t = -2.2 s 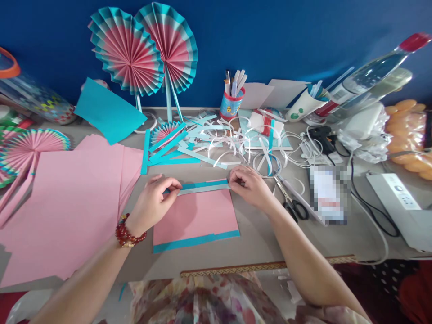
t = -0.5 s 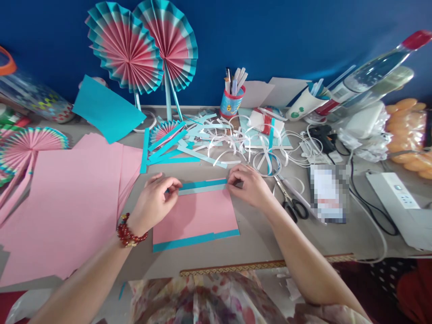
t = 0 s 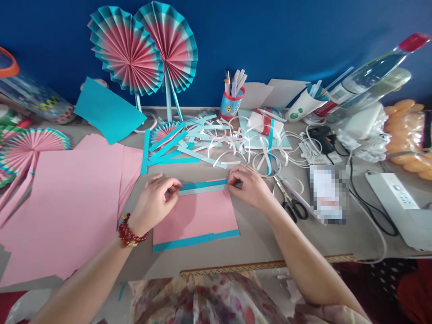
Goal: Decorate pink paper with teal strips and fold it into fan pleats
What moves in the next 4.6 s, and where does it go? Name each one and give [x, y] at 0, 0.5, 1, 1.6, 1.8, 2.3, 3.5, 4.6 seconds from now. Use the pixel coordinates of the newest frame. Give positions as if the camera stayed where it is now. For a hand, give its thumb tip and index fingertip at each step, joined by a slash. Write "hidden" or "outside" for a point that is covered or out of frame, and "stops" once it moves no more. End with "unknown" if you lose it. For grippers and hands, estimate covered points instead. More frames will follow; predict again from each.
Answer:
left hand: [174, 191]/[179, 190] [174, 191]/[180, 190] [175, 191]/[182, 194] [175, 191]/[183, 194] [175, 192]/[182, 194] [175, 192]/[182, 194] [188, 241]/[191, 201] [175, 227]/[180, 200]
right hand: [232, 186]/[232, 188] [232, 185]/[233, 186] [231, 185]/[233, 185] [232, 185]/[233, 185] [232, 185]/[233, 185] [231, 185]/[233, 185] [233, 186]/[232, 187] [243, 191]/[231, 194]

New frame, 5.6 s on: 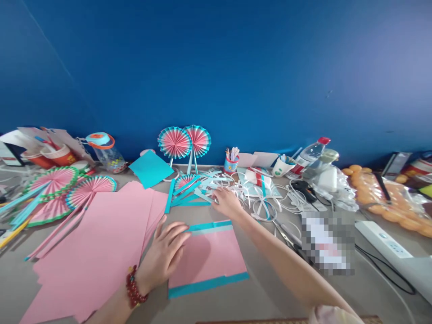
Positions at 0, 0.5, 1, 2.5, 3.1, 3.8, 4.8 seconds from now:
long pale blue paper strip: [207, 198] [209, 203] [211, 197] [215, 263] [217, 263] [218, 268] [219, 271]
left hand: [179, 244]/[193, 232] [174, 236]/[184, 231] [174, 238]/[185, 232] [192, 255]/[188, 261] [193, 247]/[196, 260] [198, 267]/[199, 264] [198, 267]/[194, 271]
right hand: [215, 201]/[213, 199] [216, 203]/[214, 202] [215, 203]/[212, 202] [241, 252]/[237, 260] [247, 256]/[245, 258] [243, 262]/[240, 256] [243, 263]/[245, 265]

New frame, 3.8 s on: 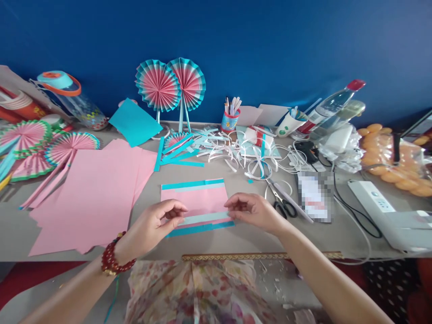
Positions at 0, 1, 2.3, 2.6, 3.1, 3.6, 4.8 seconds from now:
left hand: [183, 217]/[185, 215] [185, 217]/[182, 220] [185, 219]/[182, 223] [186, 220]/[182, 224] [185, 220]/[182, 224] [184, 219]/[181, 224] [173, 221]/[171, 219]
right hand: [229, 213]/[227, 208] [230, 214]/[231, 216] stops

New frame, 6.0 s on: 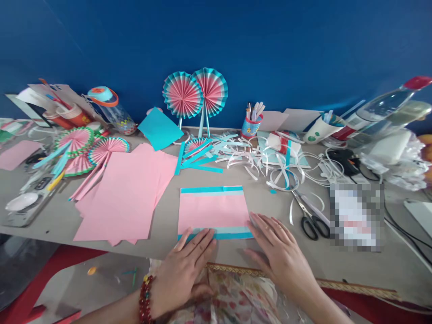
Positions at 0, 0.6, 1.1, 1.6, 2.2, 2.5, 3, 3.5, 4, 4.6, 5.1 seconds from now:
short pale blue paper strip: hidden hidden hidden hidden [199, 169] [210, 190] [218, 196] [215, 192] [208, 185] [196, 189] [200, 188]
left hand: [214, 290]/[219, 242] [218, 284]/[223, 235] [220, 272]/[224, 235] [208, 208]/[210, 210] [197, 195]/[190, 170] [207, 196]/[210, 186] [207, 197]/[210, 203] [204, 188]/[203, 193] [196, 180]/[195, 182] [190, 185]/[188, 188] [186, 209]/[194, 205]
right hand: [247, 248]/[241, 222] [236, 252]/[228, 224] [238, 194]/[232, 187] [210, 153]/[208, 155] [219, 165]/[210, 168] [224, 187]/[212, 187] [225, 199]/[221, 184] [229, 195]/[225, 195] [226, 188]/[223, 185] [203, 185]/[201, 187] [206, 185]/[199, 187]

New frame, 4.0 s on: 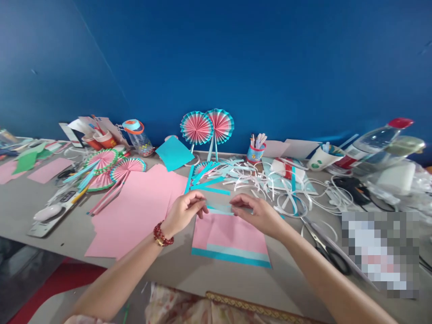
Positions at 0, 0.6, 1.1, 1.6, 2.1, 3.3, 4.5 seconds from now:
short pale blue paper strip: [218, 206] [206, 209] stops
left hand: [207, 201]/[205, 202] [201, 205]/[199, 208] [196, 229]/[204, 226] [199, 232]/[205, 227] [197, 231]/[202, 225] [198, 230]/[203, 221] [199, 229]/[203, 218]
right hand: [234, 210]/[231, 207] [213, 206]/[211, 208] [215, 206]/[209, 208] [214, 207]/[208, 207] [215, 209]/[210, 207] stops

